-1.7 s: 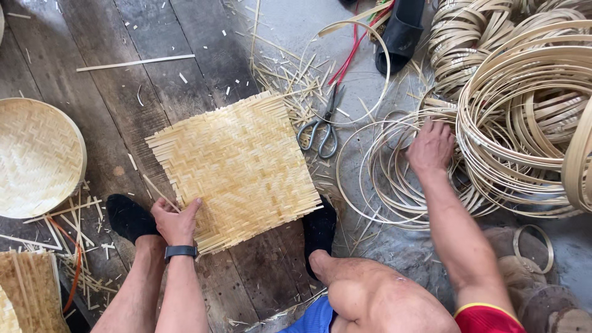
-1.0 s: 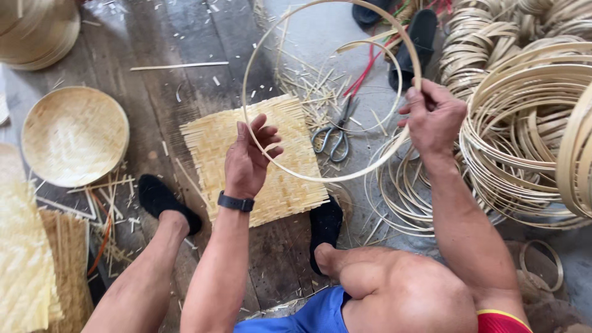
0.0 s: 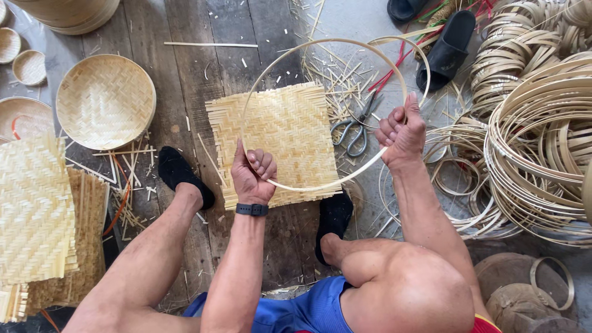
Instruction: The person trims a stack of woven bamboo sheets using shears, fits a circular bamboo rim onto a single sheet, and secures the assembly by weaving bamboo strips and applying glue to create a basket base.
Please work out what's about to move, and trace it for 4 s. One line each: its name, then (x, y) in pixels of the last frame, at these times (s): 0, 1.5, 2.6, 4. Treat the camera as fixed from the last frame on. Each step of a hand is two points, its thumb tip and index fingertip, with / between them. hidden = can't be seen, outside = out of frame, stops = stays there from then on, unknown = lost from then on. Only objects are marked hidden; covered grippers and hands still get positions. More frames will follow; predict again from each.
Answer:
thin bamboo hoop: (324, 115) (302, 150) (302, 149) (273, 147)
left hand: (235, 140)/(250, 160) (231, 110)/(235, 129) (216, 130)/(229, 148) (226, 164)/(220, 158)
right hand: (417, 95)/(400, 119) (373, 106)/(364, 129) (356, 75)/(353, 103) (318, 136)/(323, 129)

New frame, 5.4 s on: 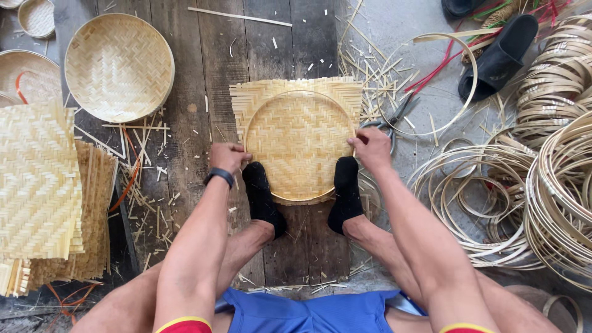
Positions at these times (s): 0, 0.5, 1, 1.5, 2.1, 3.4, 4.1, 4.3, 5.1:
thin bamboo hoop: (300, 146) (309, 142) (308, 141) (305, 144) (303, 143) (305, 136) (299, 127) (309, 136) (303, 153)
woven bamboo sheet: (298, 142) (307, 136) (306, 138) (305, 144) (302, 143) (305, 135) (300, 129) (308, 131) (302, 152)
round wooden mold: hidden hidden hidden hidden hidden hidden hidden (310, 133) (303, 153)
left hand: (249, 150)/(246, 144) (306, 88)/(306, 81) (309, 82)/(303, 89) (308, 80)/(297, 92) (274, 90)/(268, 106) (231, 133)/(227, 132) (221, 132)/(240, 127) (241, 125)/(256, 122) (263, 147)/(246, 147)
right hand: (347, 138)/(357, 125) (285, 192)/(281, 167) (318, 86)/(318, 86) (342, 95)/(341, 112) (344, 95)/(341, 117) (425, 120)/(435, 119) (376, 114)/(352, 119) (371, 112)/(354, 118) (352, 141)/(356, 151)

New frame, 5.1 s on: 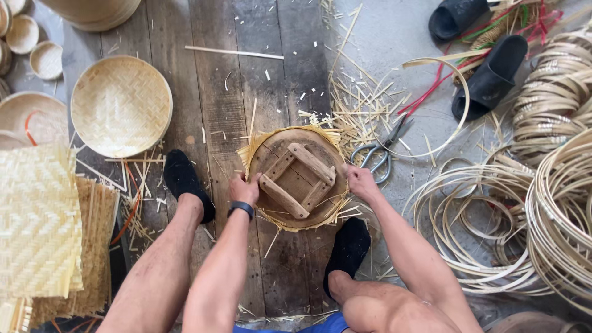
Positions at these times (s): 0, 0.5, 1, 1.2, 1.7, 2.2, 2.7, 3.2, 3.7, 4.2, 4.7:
metal shears: (384, 149) (385, 144) (394, 183) (393, 198) (358, 160) (352, 165) (346, 156) (353, 168) (346, 158) (342, 153) (343, 153)
left hand: (258, 174)/(241, 173) (330, 156)/(285, 145) (322, 185)/(304, 149) (321, 186)/(305, 148) (311, 191)/(315, 154) (309, 191)/(314, 156) (307, 198)/(318, 166) (306, 202)/(320, 174) (328, 176)/(292, 155) (325, 190)/(299, 158) (319, 203)/(305, 163)
right hand: (347, 166)/(351, 175) (359, 162)/(382, 168) (392, 177)/(388, 180) (376, 204)/(378, 216) (361, 178)/(371, 163) (350, 179)/(369, 172) (348, 171)/(367, 167) (354, 182)/(370, 174) (349, 167)/(367, 159) (351, 164)/(366, 155) (349, 164)/(365, 149)

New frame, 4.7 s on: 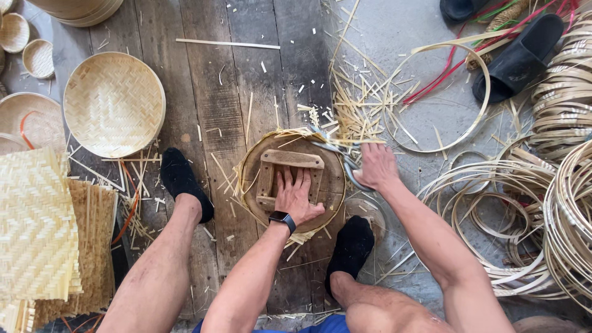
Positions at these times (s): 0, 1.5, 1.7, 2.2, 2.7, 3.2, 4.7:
left hand: (320, 207)/(305, 166) (328, 192)/(296, 155) (326, 197)/(299, 156) (320, 205)/(307, 159) (309, 213)/(314, 167) (331, 178)/(290, 159) (304, 220)/(307, 177)

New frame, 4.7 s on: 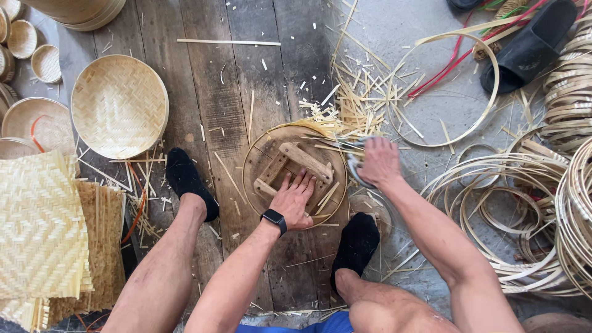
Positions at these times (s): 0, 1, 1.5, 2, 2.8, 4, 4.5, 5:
thin bamboo hoop: (295, 178) (296, 176) (296, 176) (294, 174) (297, 175) (297, 180) (297, 179) (287, 168)
woven bamboo sheet: (295, 178) (296, 176) (296, 176) (294, 174) (297, 175) (297, 180) (297, 179) (284, 165)
metal shears: (350, 151) (365, 167) (363, 160) (357, 150) (386, 159) stops
left hand: (308, 218)/(311, 176) (329, 191)/(301, 156) (329, 192)/(301, 157) (324, 198)/(305, 156) (329, 131)/(323, 128) (253, 191)/(248, 194) (258, 206)/(258, 208) (269, 201)/(256, 192)
right hand: (352, 160)/(373, 150) (362, 177)/(378, 167) (367, 170)/(382, 164) (372, 157)/(379, 156) (346, 171)/(348, 171) (343, 202)/(344, 199) (342, 198)/(345, 199) (303, 168)/(304, 156)

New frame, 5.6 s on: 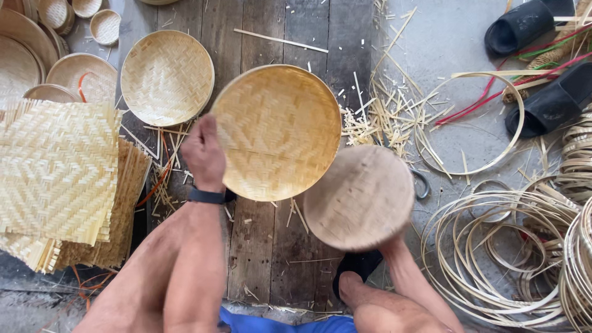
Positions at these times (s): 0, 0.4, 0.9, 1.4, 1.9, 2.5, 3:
thin bamboo hoop: (274, 133) (297, 163) (312, 165) (184, 83) (149, 80) (141, 85) (141, 85)
woven bamboo sheet: (274, 133) (297, 163) (312, 165) (184, 83) (149, 80) (141, 85) (141, 85)
round wooden mold: (359, 198) (340, 178) (343, 177) (337, 174) (341, 179) (337, 173) (327, 173)
left hand: (210, 120)/(220, 130) (251, 121)/(250, 120) (352, 217)/(351, 192) (204, 143)/(211, 131) (184, 129)/(187, 115) (202, 110)/(208, 105) (190, 197)/(201, 186)
right hand: (384, 204)/(364, 191) (374, 194)/(350, 187) (376, 217)/(357, 221) (372, 209)/(359, 217) (370, 206)/(357, 214) (367, 202)/(353, 211) (339, 213)/(325, 224)

